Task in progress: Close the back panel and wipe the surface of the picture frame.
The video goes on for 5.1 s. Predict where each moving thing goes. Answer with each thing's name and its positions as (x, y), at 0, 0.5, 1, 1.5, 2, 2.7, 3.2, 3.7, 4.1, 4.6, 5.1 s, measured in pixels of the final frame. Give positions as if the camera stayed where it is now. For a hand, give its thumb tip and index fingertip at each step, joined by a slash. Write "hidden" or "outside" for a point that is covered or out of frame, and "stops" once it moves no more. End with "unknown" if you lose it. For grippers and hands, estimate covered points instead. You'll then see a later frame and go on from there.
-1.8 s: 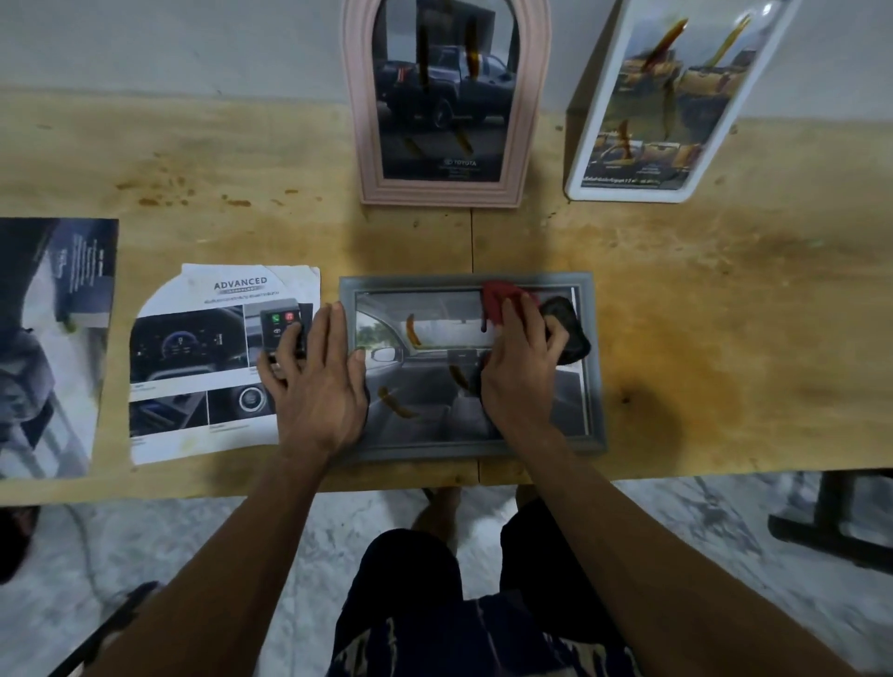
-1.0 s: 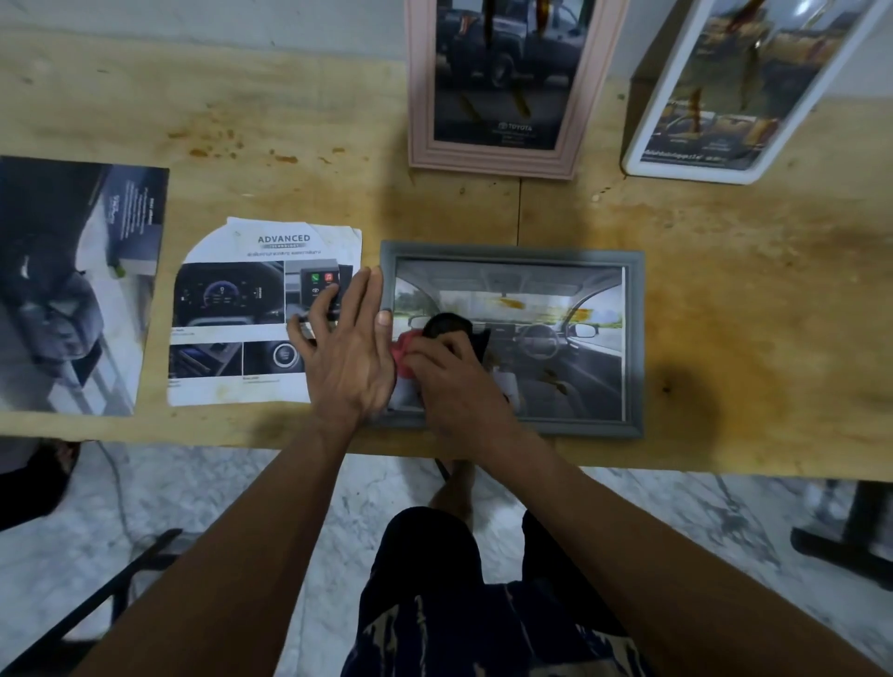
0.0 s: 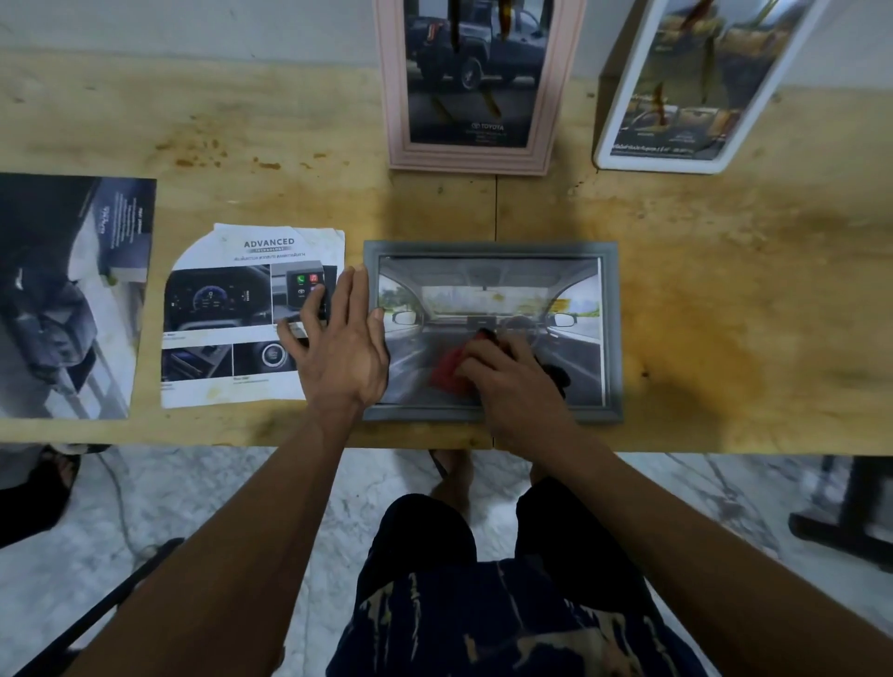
red and black cloth: (481, 366) (525, 302) (536, 270) (537, 374) (554, 272) (468, 301) (463, 324) (430, 376) (570, 379) (672, 305) (675, 323)
left hand: (370, 309)/(352, 269) (372, 310)/(355, 270) (371, 308)/(353, 271) (372, 308)/(355, 269) (364, 306)/(352, 269) (360, 307)/(351, 269) (364, 306)/(353, 268) (367, 307)/(355, 267) (368, 310)/(356, 270) (381, 313)/(359, 276) (383, 335)/(362, 322)
right hand: (488, 392)/(465, 380) (528, 345)/(508, 312) (561, 299)/(545, 285) (568, 394)/(543, 385) (522, 323)/(542, 266) (464, 349)/(456, 296) (446, 366)/(444, 324) (422, 410)/(415, 397) (571, 397)/(565, 398) (690, 336)/(680, 328) (668, 370)/(675, 327)

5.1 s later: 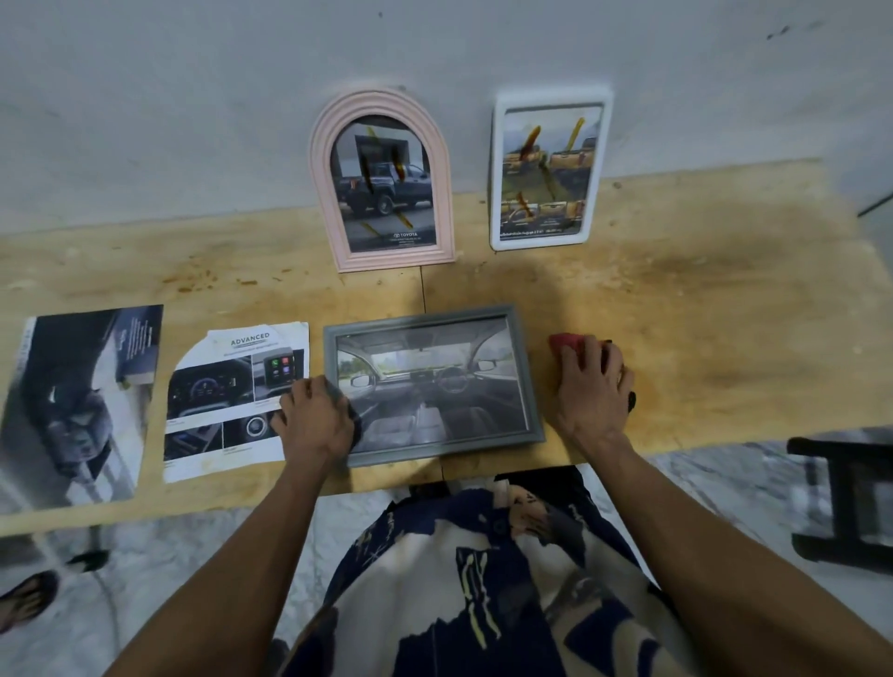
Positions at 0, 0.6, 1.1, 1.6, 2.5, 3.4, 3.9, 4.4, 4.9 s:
gray rectangular picture frame: (430, 384) (427, 383) (417, 410) (360, 536) (161, 254) (182, 207) (179, 207) stops
red and black cloth: (583, 356) (589, 376) stops
left hand: (342, 396)/(325, 389) (338, 397)/(330, 404) (291, 413)/(306, 436) (210, 532)/(233, 573) (31, 282)/(31, 266) (83, 231)/(81, 217) (83, 226)/(74, 213) (152, 239)/(141, 241) (321, 204)/(308, 200)
right hand: (570, 391)/(569, 357) (528, 372)/(524, 383) (541, 398)/(531, 412) (500, 532)/(489, 521) (277, 259)/(279, 245) (280, 224)/(290, 202) (275, 222)/(292, 194) (296, 214)/(297, 207) (437, 199)/(462, 166)

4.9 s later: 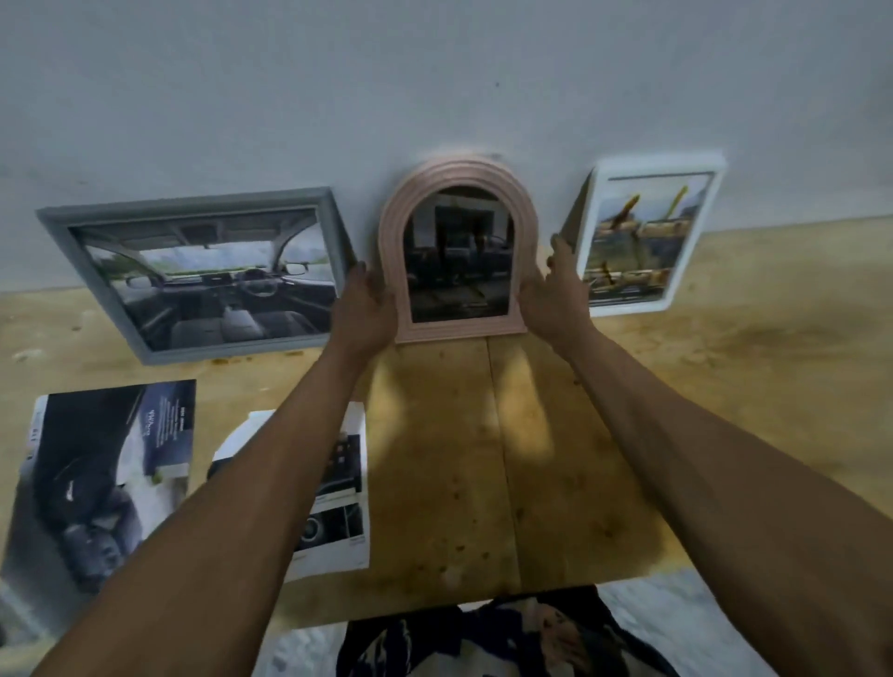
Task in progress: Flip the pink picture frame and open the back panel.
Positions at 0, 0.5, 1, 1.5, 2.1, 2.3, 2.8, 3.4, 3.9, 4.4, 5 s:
pink arched picture frame: (459, 253) (467, 278) (479, 395) (505, 511) (518, 520) (512, 510) (512, 495) (510, 486) (503, 490) stops
brown arched back panel: hidden hidden hidden hidden (521, 526) (515, 518) (516, 500) (496, 479) (477, 485) (477, 495) (485, 502)
arched truck picture with white back: (459, 254) (471, 278) (482, 402) hidden hidden hidden hidden hidden (629, 532) stops
left hand: (397, 283)/(374, 271) (396, 300)/(397, 287) (400, 448)/(403, 426) (365, 504)/(394, 498) (430, 562)/(431, 541) (440, 555)/(414, 532) (455, 546)/(418, 518) (452, 502)/(427, 512) (425, 511)/(396, 508) (407, 519)/(386, 505) (409, 514)/(381, 498)
right hand: (527, 279)/(553, 239) (545, 279)/(534, 270) (589, 438)/(570, 417) (632, 564)/(612, 532) (595, 610)/(615, 515) (587, 579)/(605, 511) (584, 562)/(592, 518) (588, 560)/(589, 519) (594, 553)/(592, 493) (587, 543)/(590, 498) (583, 516)/(580, 482)

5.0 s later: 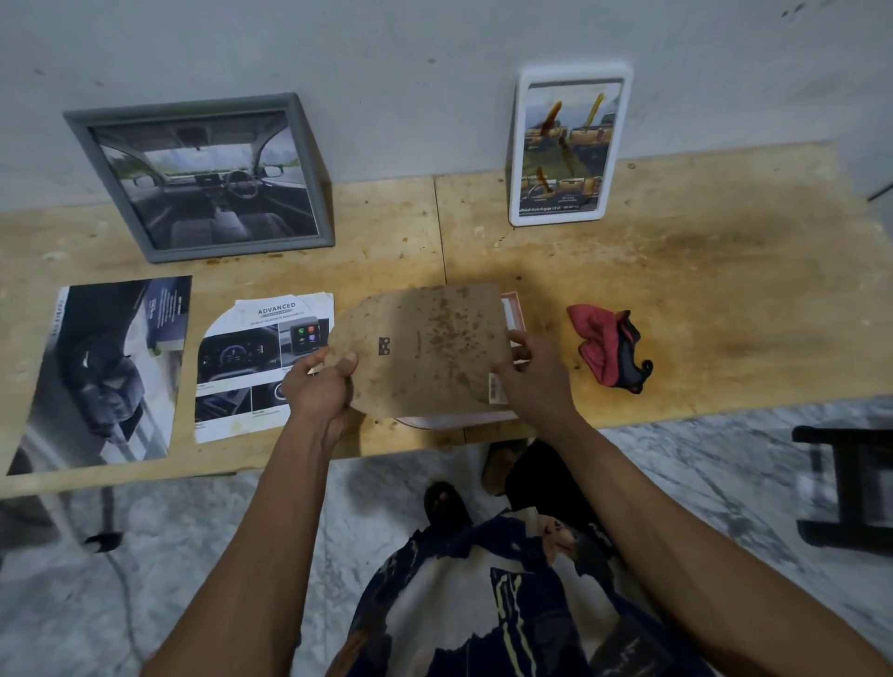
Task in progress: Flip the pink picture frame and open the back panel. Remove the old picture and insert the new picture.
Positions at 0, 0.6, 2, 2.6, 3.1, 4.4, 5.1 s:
brown arched back panel: (423, 350) (428, 249) (424, 237) stops
arched truck picture with white back: (509, 313) (509, 313) (509, 313) (460, 354) (451, 369) (412, 367) (152, 340)
left hand: (358, 358)/(337, 350) (378, 269)/(361, 248) (403, 356)/(390, 368) (412, 378)/(391, 367) (401, 377)/(392, 364) (326, 385)/(322, 368) (130, 372)/(111, 356)
right hand: (499, 349)/(501, 331) (502, 251)/(501, 245) (498, 347)/(504, 317) (493, 392)/(498, 351) (492, 362)/(497, 323) (488, 311)/(485, 318) (227, 325)/(216, 320)

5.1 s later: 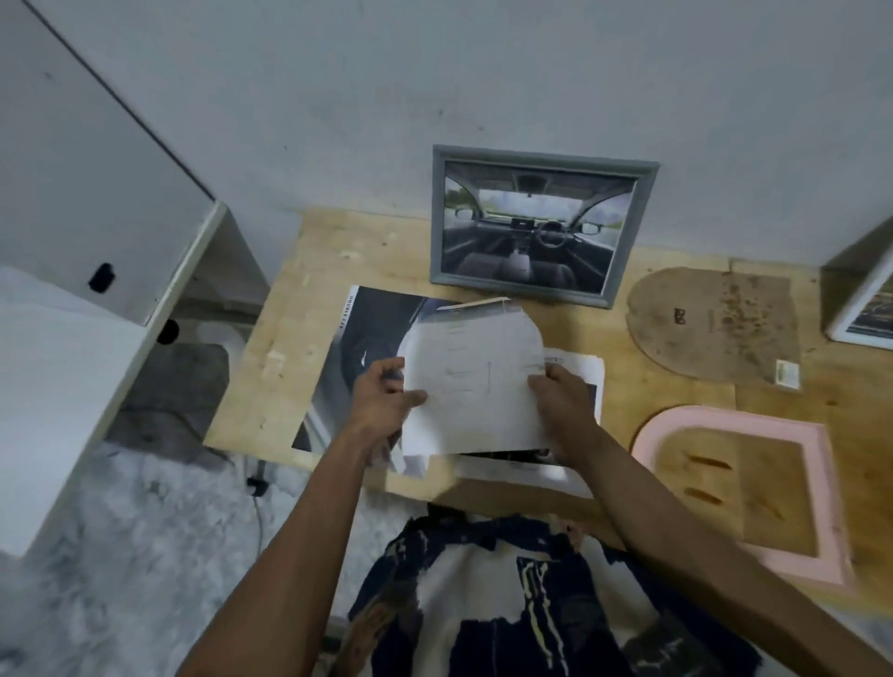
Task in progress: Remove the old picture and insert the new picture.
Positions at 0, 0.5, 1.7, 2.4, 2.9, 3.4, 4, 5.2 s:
arched truck picture with white back: (472, 380) (377, 378) stops
arched ADVANCED dashboard picture: (537, 444) (537, 444) (518, 417) (538, 398) (660, 514) (732, 556) (733, 486) (727, 483)
left hand: (426, 396)/(406, 373) (329, 379)/(323, 356) (473, 413)/(460, 399) (493, 425)/(485, 424) (623, 538)/(609, 516) (679, 571)/(648, 523) (680, 513)/(676, 489) (701, 516)/(657, 458)
right hand: (532, 381)/(518, 371) (432, 403)/(417, 384) (546, 455)/(573, 428) (604, 434)/(640, 420) (749, 551)/(759, 517) (839, 586)/(852, 558) (837, 533)/(826, 499) (794, 556)/(807, 491)

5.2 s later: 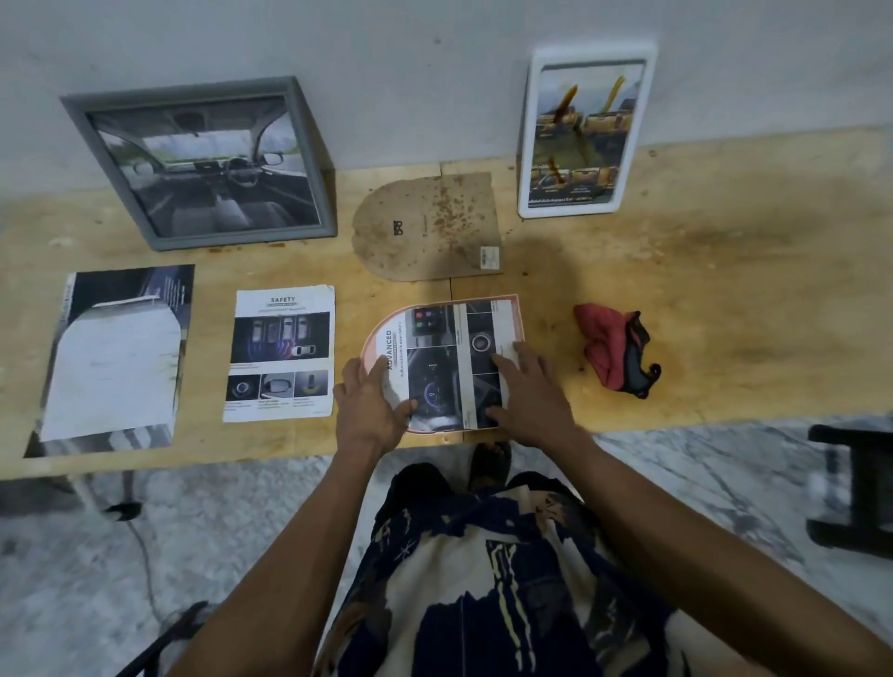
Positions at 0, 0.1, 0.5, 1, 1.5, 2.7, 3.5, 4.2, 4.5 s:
brown arched back panel: (428, 228) (428, 228) (428, 228) (428, 228) (427, 226) (472, 357) (464, 365) (447, 366) (444, 364)
left hand: (415, 398)/(379, 359) (413, 398)/(374, 360) (386, 348)/(349, 331) (377, 254)/(355, 254) (385, 230)/(366, 232) (375, 380)/(356, 356) (377, 375)/(374, 367) (404, 384)/(368, 355) (406, 386)/(379, 346)
right hand: (488, 408)/(499, 351) (488, 408)/(499, 349) (477, 348)/(498, 315) (468, 241)/(495, 223) (474, 220)/(496, 218) (498, 355)/(552, 317) (494, 367)/(542, 329) (470, 361)/(519, 333) (467, 366)/(503, 314)

